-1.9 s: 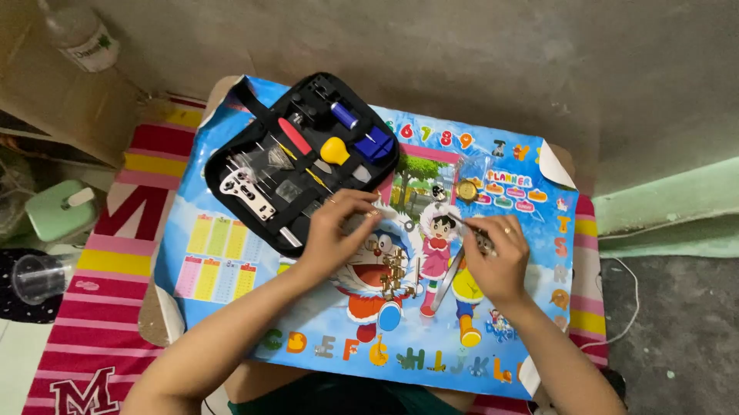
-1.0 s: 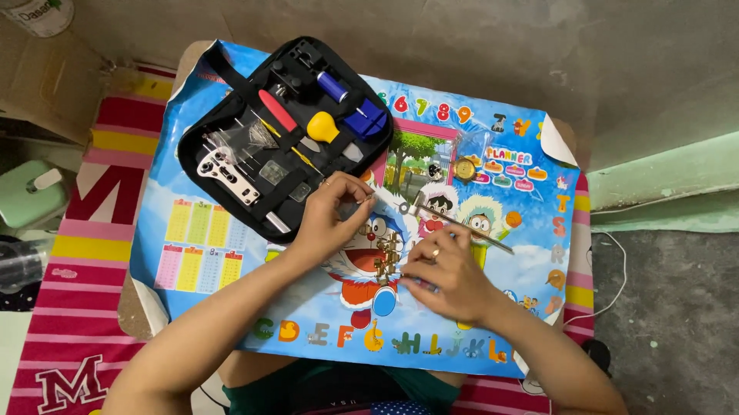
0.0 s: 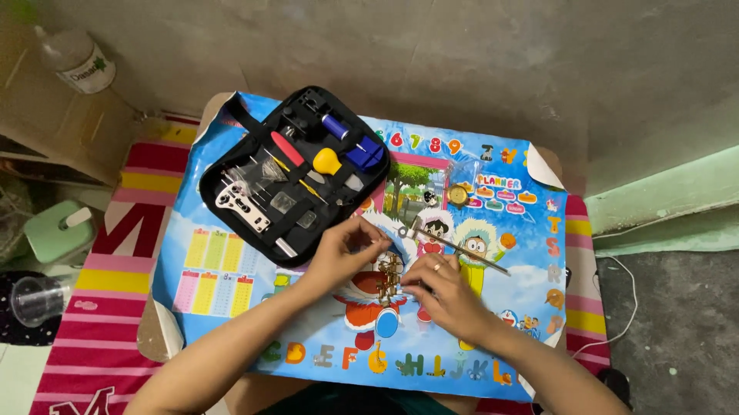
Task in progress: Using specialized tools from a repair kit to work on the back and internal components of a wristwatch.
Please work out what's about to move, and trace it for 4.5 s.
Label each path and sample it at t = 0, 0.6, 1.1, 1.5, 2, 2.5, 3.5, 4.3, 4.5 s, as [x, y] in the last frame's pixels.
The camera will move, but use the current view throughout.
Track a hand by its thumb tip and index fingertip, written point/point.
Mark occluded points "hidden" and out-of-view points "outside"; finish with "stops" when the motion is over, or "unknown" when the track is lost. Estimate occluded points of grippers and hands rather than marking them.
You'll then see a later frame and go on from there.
short gold watch band segment: [382, 244] [391, 259] [394, 260] [374, 226] [376, 230] [378, 233] [398, 256] [402, 261] [404, 263]
left hand: [388, 244]/[380, 243] [398, 265]/[399, 256] [399, 264]/[398, 259] [378, 232]/[377, 226] [380, 234]/[381, 229] [380, 237]/[380, 229] [397, 264]/[400, 253] [399, 268]/[403, 254] [399, 270]/[404, 254]
right hand: [405, 292]/[402, 285] [414, 262]/[409, 264] [411, 261]/[408, 262] [405, 278]/[402, 279] [405, 287]/[404, 290] [397, 290]/[400, 292] [428, 263]/[427, 245] [420, 264]/[414, 263] [418, 263]/[415, 264]

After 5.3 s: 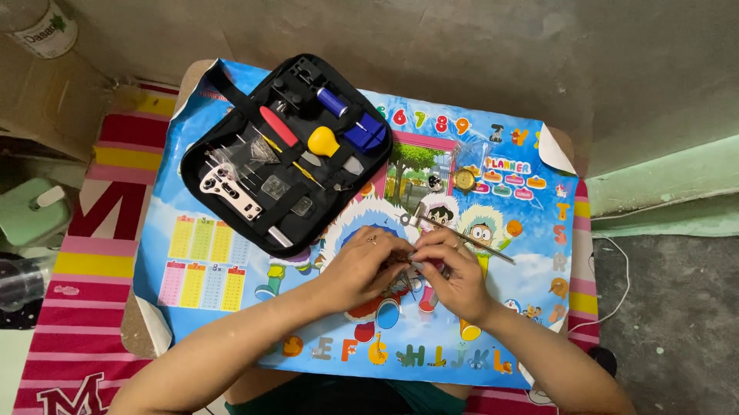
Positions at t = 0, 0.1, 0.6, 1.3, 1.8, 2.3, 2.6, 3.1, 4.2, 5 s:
small metal watchmaker's hammer: [463, 237] [463, 237] [463, 237] [463, 237] [463, 237] [462, 236] [454, 221] [443, 251] stops
short gold watch band segment: [405, 258] [404, 258] [397, 256] [397, 259] [396, 260] [379, 232] [379, 235] stops
left hand: [404, 266]/[410, 251] [404, 267]/[411, 251] [407, 268]/[408, 244] [400, 266]/[403, 248] [402, 272]/[410, 225] [385, 232]/[388, 204] [383, 238]/[393, 202] [385, 239]/[396, 206] [385, 239]/[393, 213] [384, 240]/[394, 215]
right hand: [420, 260]/[413, 259] [421, 262]/[410, 261] [410, 267]/[407, 259] [411, 266]/[405, 257] [411, 265]/[401, 258] [443, 239]/[436, 229] [455, 232]/[449, 222] [437, 249]/[430, 242] [434, 248]/[427, 244] [428, 250]/[424, 248]

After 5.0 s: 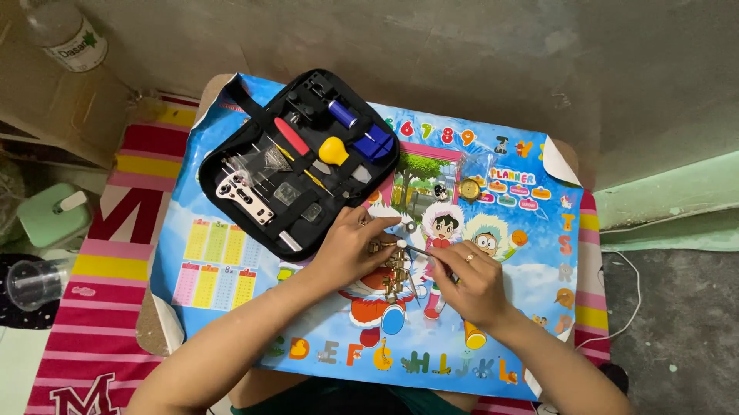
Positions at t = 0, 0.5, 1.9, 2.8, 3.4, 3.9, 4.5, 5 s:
small metal watchmaker's hammer: [445, 259] [447, 260] [454, 247] [456, 248] [455, 246] [462, 251] [461, 248] [467, 252]
short gold watch band segment: [385, 244] [386, 244] [379, 228] [385, 233] [380, 227] [378, 236] [382, 240] [386, 235]
left hand: [389, 245]/[400, 221] [390, 245]/[401, 221] [383, 231]/[388, 220] [388, 238]/[391, 230] [382, 235]/[385, 227] [378, 242]/[377, 231] [383, 243]/[384, 235] [388, 238]/[388, 229]
right hand: [433, 256]/[428, 253] [434, 255]/[430, 251] [442, 237]/[442, 237] [447, 236]/[442, 235] [441, 239]/[444, 241] [441, 238]/[441, 240] [443, 238]/[445, 240] [437, 256]/[432, 256]

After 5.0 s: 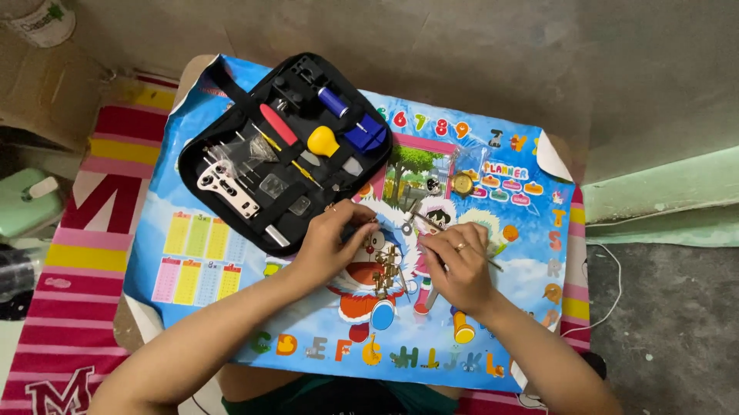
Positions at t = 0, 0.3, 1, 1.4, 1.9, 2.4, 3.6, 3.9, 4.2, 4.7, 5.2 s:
short gold watch band segment: [374, 221] [373, 219] [373, 220] [374, 220] [373, 221] [372, 222] [373, 224] [372, 227] [370, 223] [374, 230] [388, 240]
left hand: [375, 224]/[375, 215] [375, 223]/[374, 215] [376, 226]/[377, 217] [375, 225]/[377, 217] [375, 225]/[377, 216] [373, 227]/[375, 217] [373, 230]/[376, 219] [376, 234]/[377, 220] [377, 231]/[376, 214] [377, 237]/[381, 220] [393, 247]/[396, 239]
right hand: [425, 244]/[420, 244] [410, 259]/[405, 260] [402, 248]/[403, 254] [413, 254]/[407, 253] [409, 251]/[402, 251] [439, 232]/[432, 231] [414, 247]/[399, 248] [401, 250]/[399, 244] [406, 257]/[403, 255] [404, 253]/[402, 256] [407, 247]/[403, 244]

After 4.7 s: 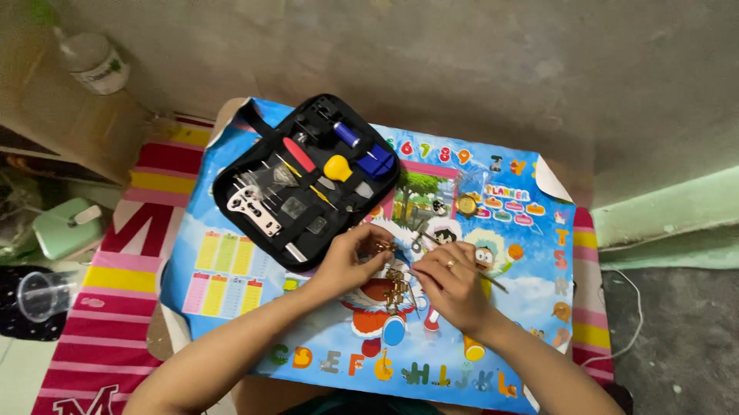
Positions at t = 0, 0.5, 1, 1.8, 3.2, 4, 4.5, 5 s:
short gold watch band segment: [385, 247] [398, 255] [398, 254] [395, 258] [393, 257] [390, 248] stops
left hand: [387, 253]/[391, 237] [403, 261]/[405, 254] [402, 262]/[404, 250] [401, 267]/[404, 249] [396, 262]/[406, 230] [389, 253]/[393, 219] stops
right hand: [412, 267]/[411, 270] [415, 261]/[411, 258] [415, 258]/[409, 253] [413, 262]/[408, 255] [415, 263]/[406, 259] [412, 282]/[408, 283] [416, 300]/[415, 298] [411, 305]/[412, 302]

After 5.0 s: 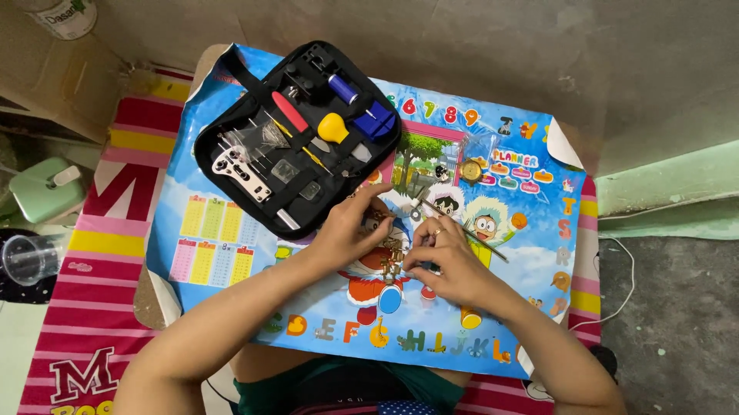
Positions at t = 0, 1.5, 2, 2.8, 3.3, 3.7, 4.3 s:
short gold watch band segment: [386, 216] [396, 231] [394, 229] [391, 226] [391, 225] [393, 231] [400, 236]
left hand: [386, 218]/[394, 188] [394, 232]/[406, 201] [393, 232]/[406, 202] [393, 230]/[406, 200] [392, 229]/[404, 198] [396, 235]/[411, 207] [400, 241]/[417, 215]
right hand: [410, 274]/[410, 271] [428, 242]/[431, 245] [435, 247]/[432, 242] [440, 248]/[442, 244] [441, 248]/[440, 242] [432, 236]/[424, 229] [428, 236]/[415, 234]

